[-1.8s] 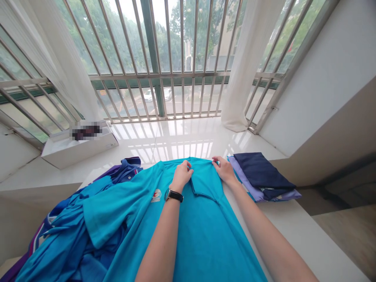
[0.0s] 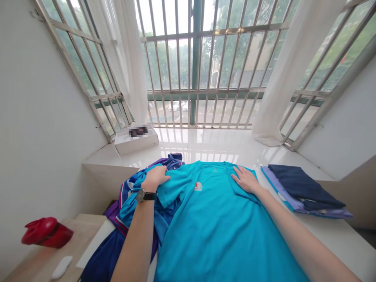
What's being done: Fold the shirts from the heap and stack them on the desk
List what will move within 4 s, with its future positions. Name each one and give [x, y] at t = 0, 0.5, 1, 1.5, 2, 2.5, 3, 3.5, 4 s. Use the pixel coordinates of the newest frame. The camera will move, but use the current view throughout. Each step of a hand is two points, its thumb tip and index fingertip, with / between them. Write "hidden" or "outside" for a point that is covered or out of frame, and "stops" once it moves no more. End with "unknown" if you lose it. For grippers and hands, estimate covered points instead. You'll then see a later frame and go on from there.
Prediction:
turquoise T-shirt with white print: [216, 223] [220, 223] [220, 222] [221, 213] stops
left hand: [168, 177]/[167, 173] [178, 169]/[177, 168] [175, 162]/[173, 159] [169, 169]/[170, 161] [179, 154]/[177, 150] [196, 159]/[200, 155] [201, 192]/[199, 178] [194, 165]/[194, 164] [194, 164]/[193, 164]
right hand: [232, 175]/[233, 167] [239, 176]/[240, 168] [239, 174]/[241, 166] [193, 170]/[192, 168] [192, 165]/[192, 163] [197, 158]/[195, 161] [204, 165]/[204, 166] [205, 170]/[205, 168] [209, 168]/[210, 167]

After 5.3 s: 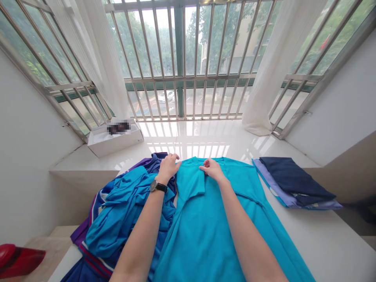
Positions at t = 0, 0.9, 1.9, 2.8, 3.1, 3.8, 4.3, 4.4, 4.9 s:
turquoise T-shirt with white print: [211, 219] [218, 224] [225, 244] [234, 258] [235, 259] [233, 249] [229, 237] [227, 234] [224, 229]
left hand: [181, 162]/[179, 161] [202, 191]/[200, 191] outside unknown
right hand: [200, 168]/[204, 166] [201, 165]/[203, 165] [194, 177]/[193, 175] [182, 205]/[179, 203] [183, 202]/[181, 203] [193, 203]/[190, 200] [206, 182]/[206, 183] [207, 182]/[206, 183] [204, 184]/[204, 182]

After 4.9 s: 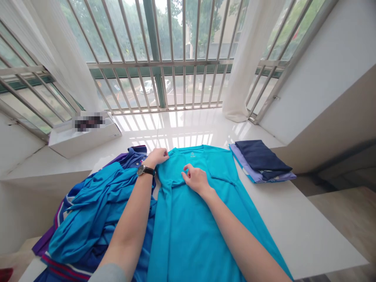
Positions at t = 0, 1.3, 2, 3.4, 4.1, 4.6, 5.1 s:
turquoise T-shirt with white print: [203, 210] [200, 208] [201, 207] [200, 204] stops
left hand: [168, 157]/[167, 156] [172, 153]/[170, 154] [181, 155]/[179, 153] [190, 164]/[186, 154] [190, 164]/[185, 154] unknown
right hand: [183, 173]/[184, 170] [186, 169]/[186, 170] [189, 164]/[187, 168] [205, 154]/[207, 155] stops

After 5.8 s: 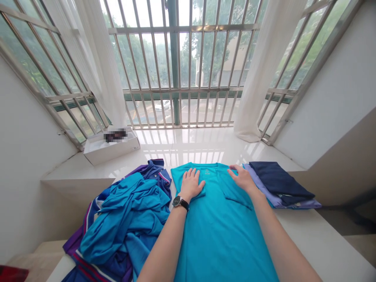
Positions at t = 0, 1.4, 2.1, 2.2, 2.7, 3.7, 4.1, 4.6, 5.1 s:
turquoise T-shirt with white print: [214, 223] [220, 236] [221, 242] [219, 240] [216, 249] [226, 266] [223, 248] [218, 241] [221, 244]
left hand: [203, 181]/[199, 170] [231, 199]/[234, 192] [231, 218]/[229, 200] [232, 218]/[229, 200] [244, 230]/[244, 210] outside outside [279, 253]/[267, 221] outside
right hand: [228, 169]/[227, 168] [231, 179]/[231, 170] [246, 226]/[241, 205] [267, 240]/[260, 216] outside outside outside outside outside

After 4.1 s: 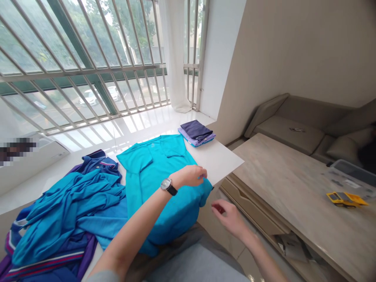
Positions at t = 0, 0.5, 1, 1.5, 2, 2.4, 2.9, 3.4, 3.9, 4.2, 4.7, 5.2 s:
turquoise T-shirt with white print: [164, 182] [165, 182] [168, 183] [171, 190] [173, 196] [174, 204] [176, 201] [167, 176] [166, 172] stops
left hand: [201, 178]/[205, 178] [196, 167]/[191, 156] [127, 257]/[139, 267] [142, 255]/[143, 251] [156, 264]/[156, 255] outside/[140, 274] outside [130, 188]/[126, 198] [131, 181]/[125, 190] [132, 176]/[131, 176] [130, 178]/[132, 177] [128, 178]/[130, 178]
right hand: [213, 207]/[211, 207] [207, 195]/[206, 193] [205, 207]/[208, 212] [213, 207]/[210, 211] [219, 229]/[221, 237] [229, 227]/[223, 215] [236, 222]/[229, 217] [194, 160]/[193, 161] [189, 155]/[190, 157] [187, 153]/[190, 154] [186, 152]/[188, 152] [186, 152]/[188, 150]

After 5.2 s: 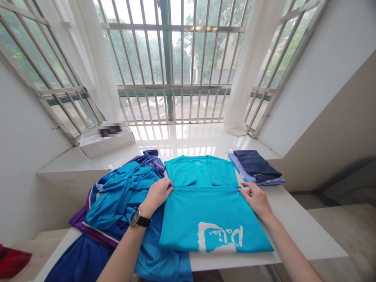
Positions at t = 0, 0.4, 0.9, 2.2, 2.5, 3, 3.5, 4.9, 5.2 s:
turquoise T-shirt with white print: [207, 201] [207, 200] [209, 210] [207, 204] stops
left hand: [171, 187]/[172, 187] [183, 193]/[184, 183] [188, 198]/[186, 191] [172, 165]/[169, 163] [169, 165]/[169, 164] [170, 165]/[170, 165] [171, 163]/[172, 160] [177, 169]/[180, 167] [178, 174]/[181, 167]
right hand: [240, 187]/[240, 185] [227, 194]/[227, 195] [227, 198]/[229, 203] [192, 168]/[193, 167] [192, 168]/[193, 167] [193, 168]/[193, 167] [191, 167]/[191, 167] [183, 176]/[182, 177] [183, 176]/[181, 176]

